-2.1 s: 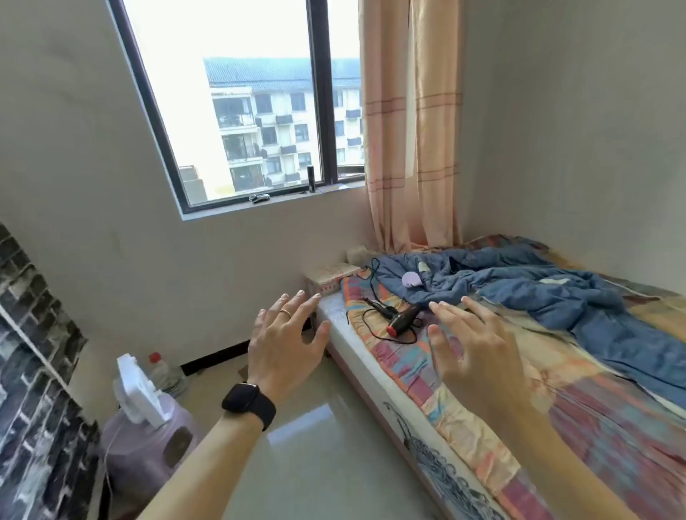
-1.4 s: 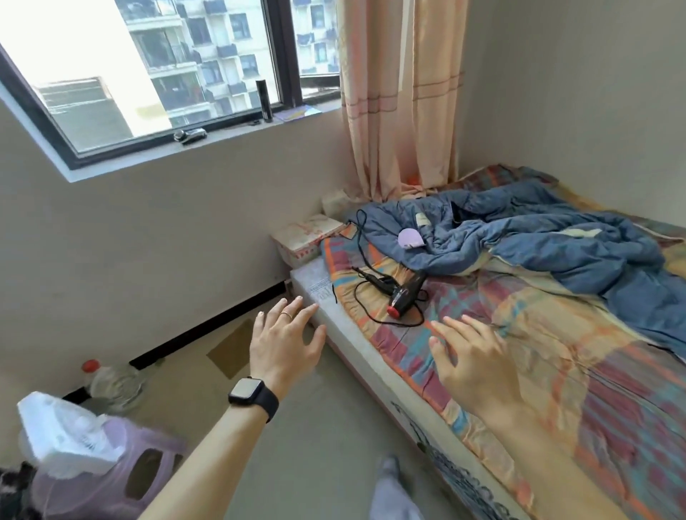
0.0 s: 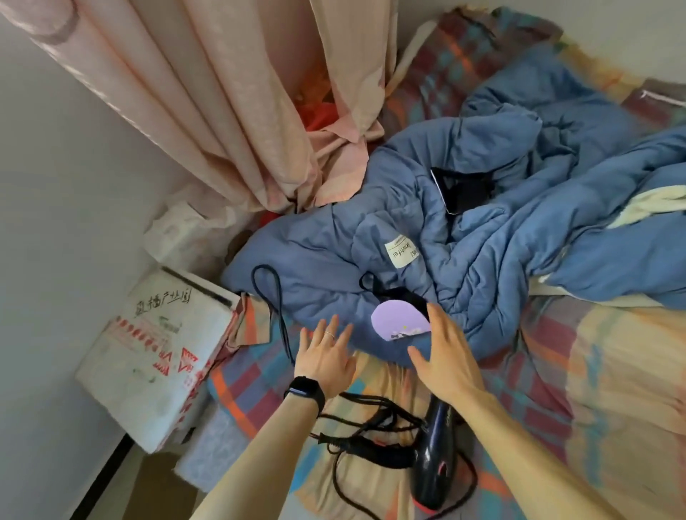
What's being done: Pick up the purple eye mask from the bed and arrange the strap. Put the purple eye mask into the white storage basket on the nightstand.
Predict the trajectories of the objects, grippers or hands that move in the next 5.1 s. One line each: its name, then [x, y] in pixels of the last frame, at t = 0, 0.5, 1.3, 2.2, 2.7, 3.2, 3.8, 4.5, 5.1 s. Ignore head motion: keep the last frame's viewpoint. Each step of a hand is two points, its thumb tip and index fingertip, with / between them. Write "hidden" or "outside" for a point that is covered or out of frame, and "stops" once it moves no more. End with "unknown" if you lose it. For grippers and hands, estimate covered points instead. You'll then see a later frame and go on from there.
purple eye mask: [400, 319] [428, 356] outside hidden hidden hidden hidden hidden hidden
left hand: [352, 355]/[347, 322] [398, 368]/[379, 350] outside outside unknown
right hand: [410, 348]/[430, 306] [441, 383]/[442, 386] outside unknown

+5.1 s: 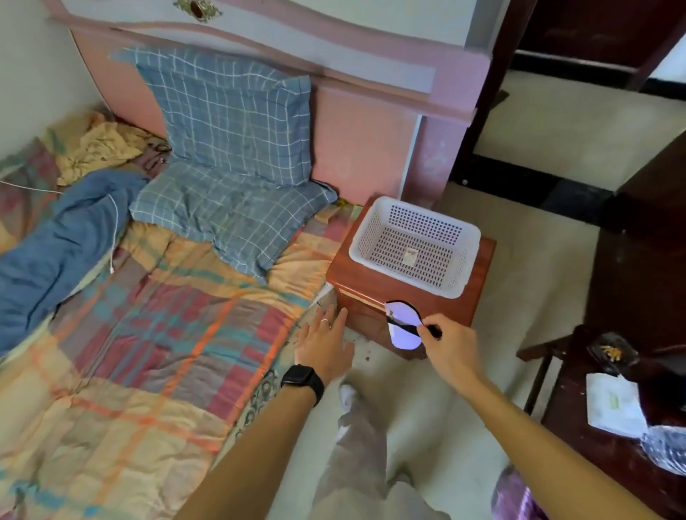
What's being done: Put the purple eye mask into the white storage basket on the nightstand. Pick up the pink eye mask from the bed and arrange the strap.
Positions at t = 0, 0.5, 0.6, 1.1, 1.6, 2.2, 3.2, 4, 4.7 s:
purple eye mask: [404, 325] [400, 232] [393, 227] [396, 227] [396, 227] hidden hidden hidden hidden
left hand: [353, 339]/[343, 304] [376, 256]/[360, 225] [377, 256]/[361, 224] [377, 258]/[358, 225] [330, 272]/[295, 258] outside unknown
right hand: [421, 330]/[421, 332] [414, 236]/[415, 240] [408, 231]/[410, 236] [394, 254]/[394, 239] [368, 232]/[354, 227] outside unknown

